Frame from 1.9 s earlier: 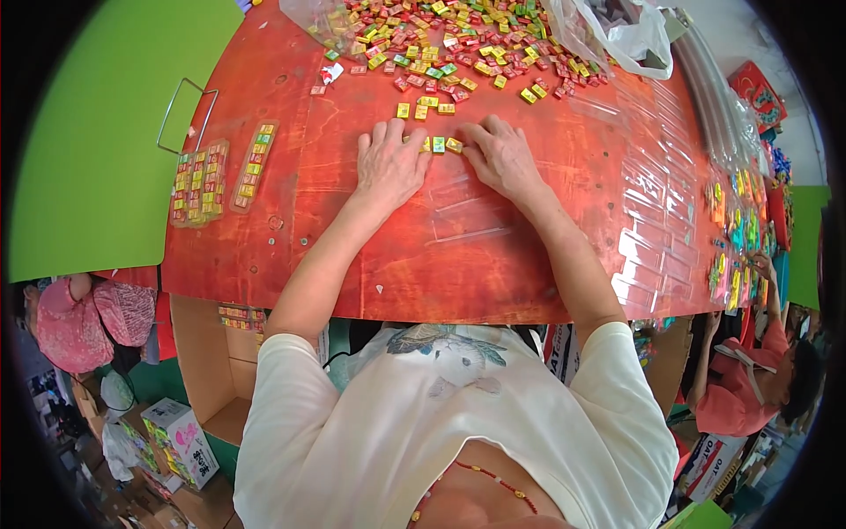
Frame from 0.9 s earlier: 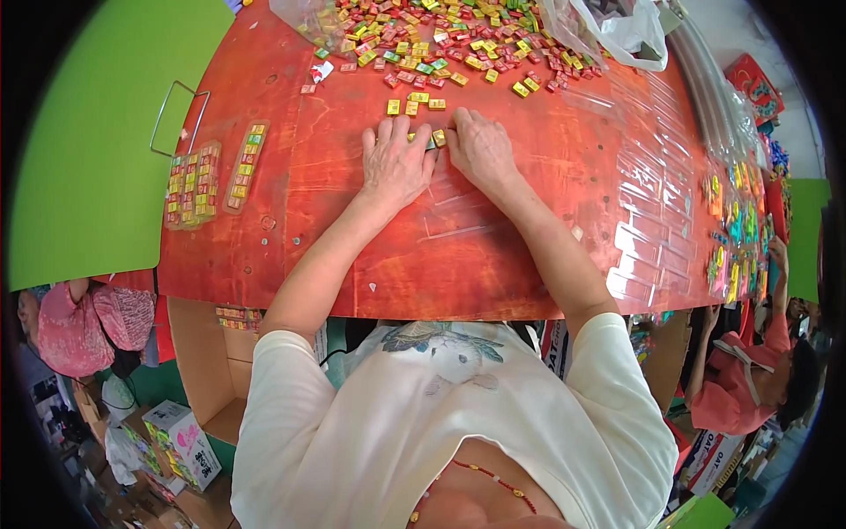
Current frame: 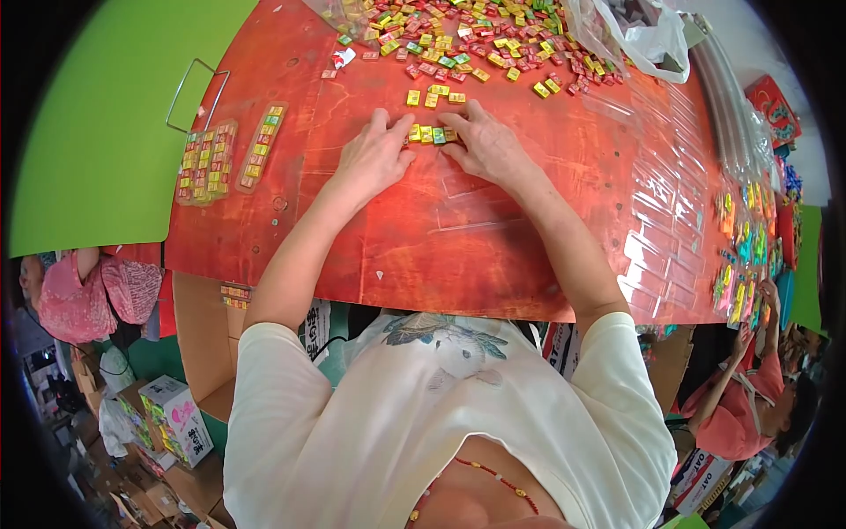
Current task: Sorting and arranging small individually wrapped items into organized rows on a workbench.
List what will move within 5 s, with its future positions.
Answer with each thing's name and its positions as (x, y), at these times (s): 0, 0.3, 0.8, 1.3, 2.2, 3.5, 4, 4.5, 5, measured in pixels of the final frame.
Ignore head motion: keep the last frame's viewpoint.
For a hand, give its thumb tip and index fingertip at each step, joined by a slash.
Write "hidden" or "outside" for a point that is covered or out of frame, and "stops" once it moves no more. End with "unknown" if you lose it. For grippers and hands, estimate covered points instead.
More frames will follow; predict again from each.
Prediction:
clear plastic tray: (473, 184) (473, 184) (473, 184) (483, 178) (484, 178) (350, 167) (354, 187) stops
clear plastic tray: (476, 212) (476, 212) (476, 212) (476, 212) (476, 212) (478, 148) (483, 180) (488, 230) (488, 230)
row of wrapped candies: (428, 135) (435, 136) (488, 174) (479, 174) (481, 169) (369, 187) stops
row of yellow and red wrapped candies: (434, 97) (434, 97) (434, 97) (434, 97) (434, 97) (434, 97) (444, 111) (435, 124) (433, 126)
left hand: (409, 156)/(407, 118) (420, 143)/(421, 123) (475, 186)/(473, 160) (466, 197)/(447, 149) (469, 192)/(468, 150) (367, 192)/(364, 160) (430, 115)/(435, 85) (405, 129)/(409, 101) (418, 127)/(418, 105)
right hand: (448, 146)/(443, 118) (450, 141)/(443, 124) (508, 176)/(498, 152) (515, 174)/(513, 156) (523, 171)/(519, 147) (514, 194)/(509, 168) (462, 111)/(457, 87) (493, 187)/(487, 161) (446, 151)/(448, 136)

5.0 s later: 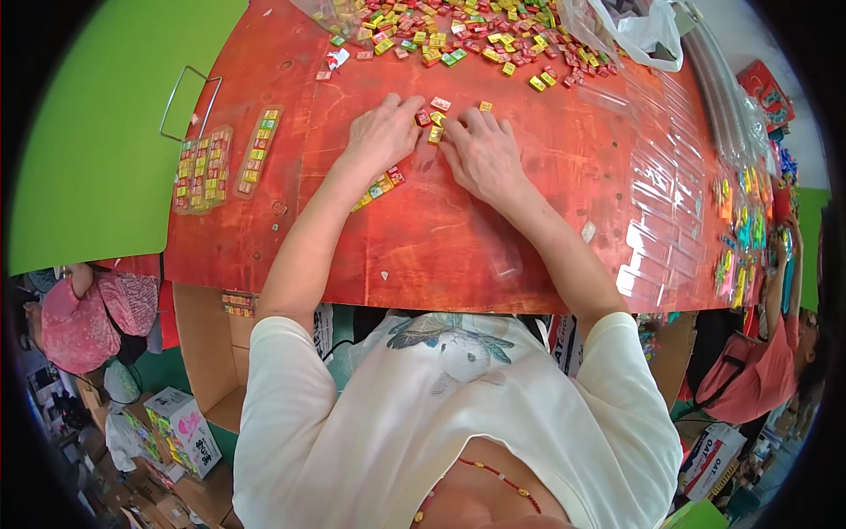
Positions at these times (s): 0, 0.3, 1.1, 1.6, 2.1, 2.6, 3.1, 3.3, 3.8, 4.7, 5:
clear plastic tray: (494, 238) (494, 238) (494, 238) (494, 238) (494, 238) (494, 238) (494, 238) (485, 245) (475, 243) stops
row of yellow and red wrapped candies: (431, 124) (424, 130) (442, 145) (441, 134) (448, 139) (464, 137) (433, 137) (432, 136) (416, 140) (437, 134) (446, 133)
left hand: (415, 126)/(414, 105) (404, 142)/(405, 123) (441, 160)/(430, 129) (435, 142)/(430, 124) (443, 142)/(441, 127) (457, 148)/(461, 125) (414, 152)/(409, 106) (407, 162)/(400, 115) (393, 160)/(386, 134) (414, 154)/(407, 118) (434, 149)/(428, 119)
right hand: (445, 149)/(446, 134) (454, 142)/(436, 123) (451, 105)/(456, 98) (458, 133)/(468, 126) (473, 159)/(482, 146) (485, 134)/(493, 128) (495, 179)/(506, 160) (486, 232)/(489, 207) (430, 162)/(434, 150) (487, 129)/(499, 125) (479, 136)/(485, 118)

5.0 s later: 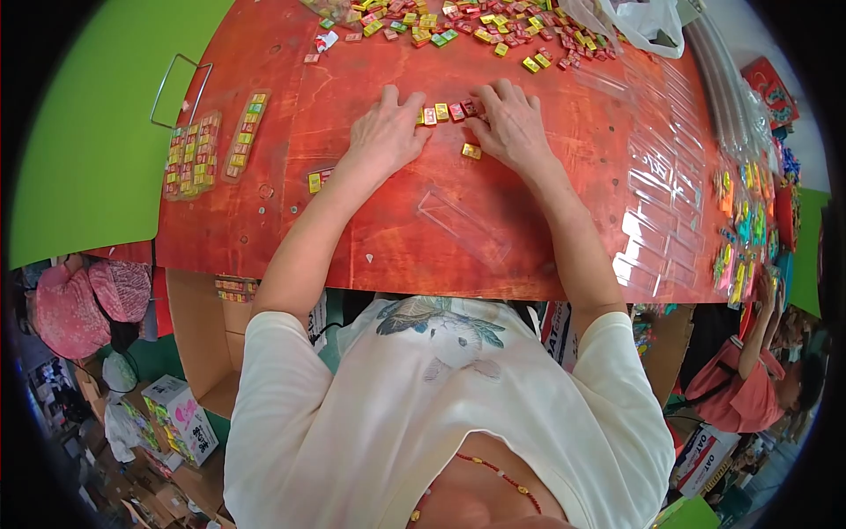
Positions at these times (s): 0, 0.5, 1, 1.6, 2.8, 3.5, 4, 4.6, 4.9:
clear plastic tray: (463, 224) (463, 224) (463, 224) (464, 177) (451, 163) (469, 174) (482, 183) (469, 191) (479, 207)
row of yellow and red wrapped candies: (436, 114) (438, 110) (464, 207) (468, 179) (451, 163) (470, 175) (484, 183) (469, 191) (482, 206)
left hand: (424, 131)/(418, 100) (428, 121)/(428, 102) (458, 218)/(458, 204) (462, 186)/(476, 163) (438, 163)/(441, 137) (453, 193)/(462, 142) (457, 206)/(466, 150) (454, 211)/(437, 146) (455, 209)/(472, 178)
right hand: (471, 117)/(477, 99) (454, 115)/(447, 98) (485, 225)/(489, 204) (497, 196)/(495, 172) (466, 185)/(461, 167) (475, 208)/(477, 177) (529, 219)/(544, 189) (520, 218)/(528, 189) (523, 222)/(527, 195)

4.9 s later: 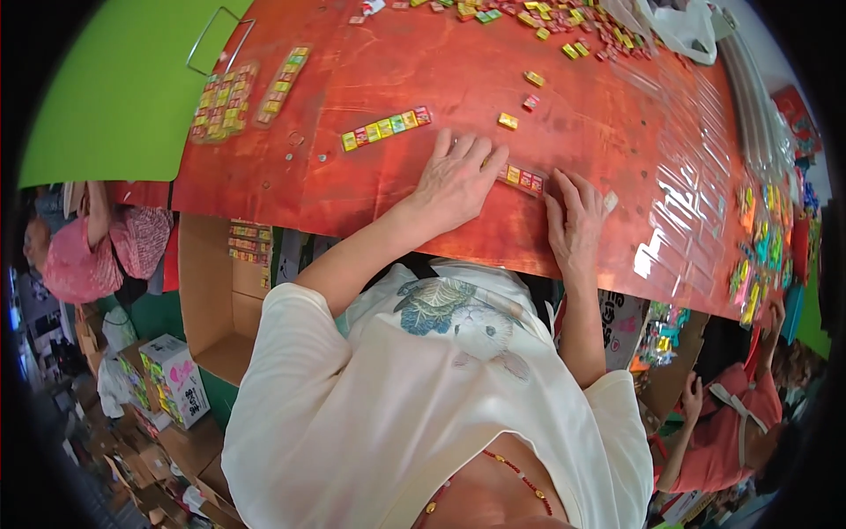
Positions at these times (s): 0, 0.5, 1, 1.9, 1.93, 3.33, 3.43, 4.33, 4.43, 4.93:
clear plastic tray: (386, 128) (385, 122) (359, 96) (276, 85) (277, 85) hidden hidden hidden hidden hidden
clear plastic tray: (509, 176) (395, 117) (369, 89) (280, 77) (280, 78) hidden hidden hidden hidden hidden
row of wrapped candies: (386, 128) (385, 122) (359, 96) (276, 85) (277, 85) hidden hidden hidden hidden hidden
row of yellow and red wrapped candies: (512, 176) (395, 117) (369, 89) (280, 77) (280, 78) hidden hidden hidden hidden hidden
left hand: (484, 177)/(503, 147) (390, 144)/(382, 106) (370, 113)/(370, 77) (289, 96)/(276, 68) (288, 96)/(273, 69) (344, 76)/(327, 33) (396, 83)/(395, 35) (518, 75)/(523, 36) (513, 84)/(518, 45) (516, 144)/(540, 106)
right hand: (550, 198)/(557, 171) (547, 197)/(551, 171) (550, 198)/(554, 175) (550, 199)/(555, 176) (551, 199)/(555, 176) (578, 152)/(602, 128) (576, 118)/(603, 97) (529, 57)/(544, 45) (530, 72)/(543, 53) (649, 231)/(667, 213)

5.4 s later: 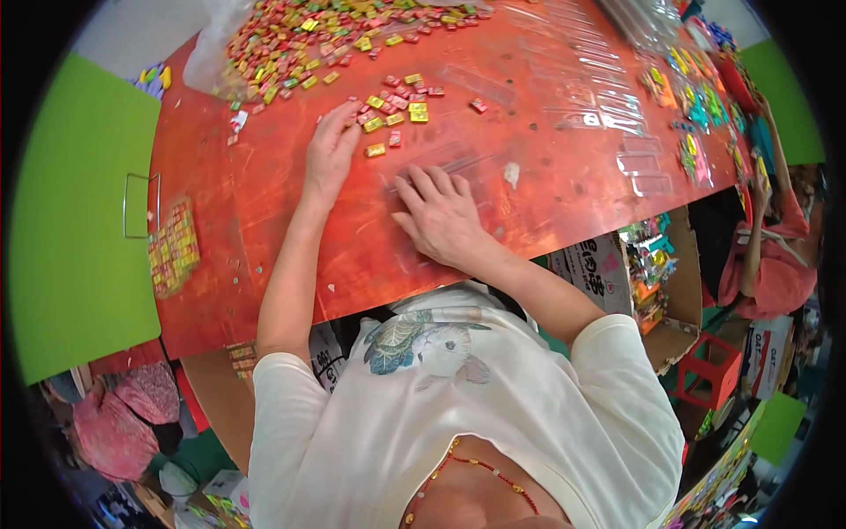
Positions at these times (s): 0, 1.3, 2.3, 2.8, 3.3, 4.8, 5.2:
row of green, yellow and red wrapped candies: (370, 116) (338, 127) (335, 151) (337, 162) (337, 164) (332, 178) (333, 178)
clear plastic tray: (447, 159) (395, 171) (359, 184) stops
clear plastic tray: hidden (411, 227) (394, 227) stops
left hand: (356, 129)/(356, 107) (397, 211)/(381, 164) (316, 173)/(303, 143) (329, 176)/(321, 153) (315, 170)/(303, 162) (327, 194)/(319, 173) (335, 194)/(324, 174)
right hand: (403, 217)/(403, 178) (441, 206)/(430, 183) (378, 148)/(369, 128) (365, 156)/(356, 142) (370, 155)/(359, 141) (353, 158)/(336, 139) (356, 172)/(340, 158)

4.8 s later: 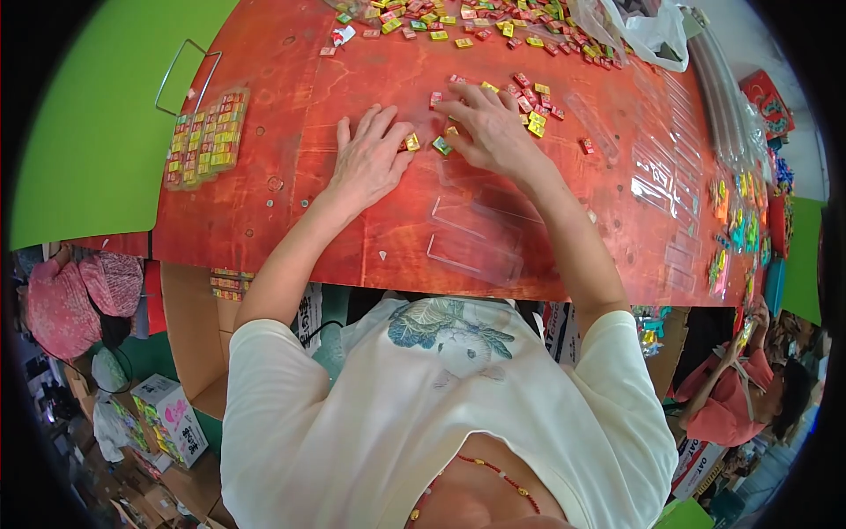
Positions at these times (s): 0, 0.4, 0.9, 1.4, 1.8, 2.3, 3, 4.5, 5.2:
row of green, yellow and red wrapped candies: (423, 142) (425, 142) (424, 139) (426, 127) (439, 125) (440, 125) (434, 127) (488, 175) (484, 175)
left hand: (405, 154)/(407, 129) (414, 158)/(412, 132) (422, 154)/(414, 123) (424, 141)/(419, 118) (433, 135)/(430, 110) (433, 138)/(434, 112) (411, 143)/(408, 93) (459, 177)/(470, 150) (453, 199)/(460, 150)
right hand: (452, 132)/(443, 105) (447, 147)/(438, 125) (448, 135)/(444, 115) (447, 120)/(440, 101) (476, 149)/(474, 128) (462, 122)/(460, 108) (468, 131)/(459, 105) (515, 182)/(514, 158) (515, 183)/(517, 167)

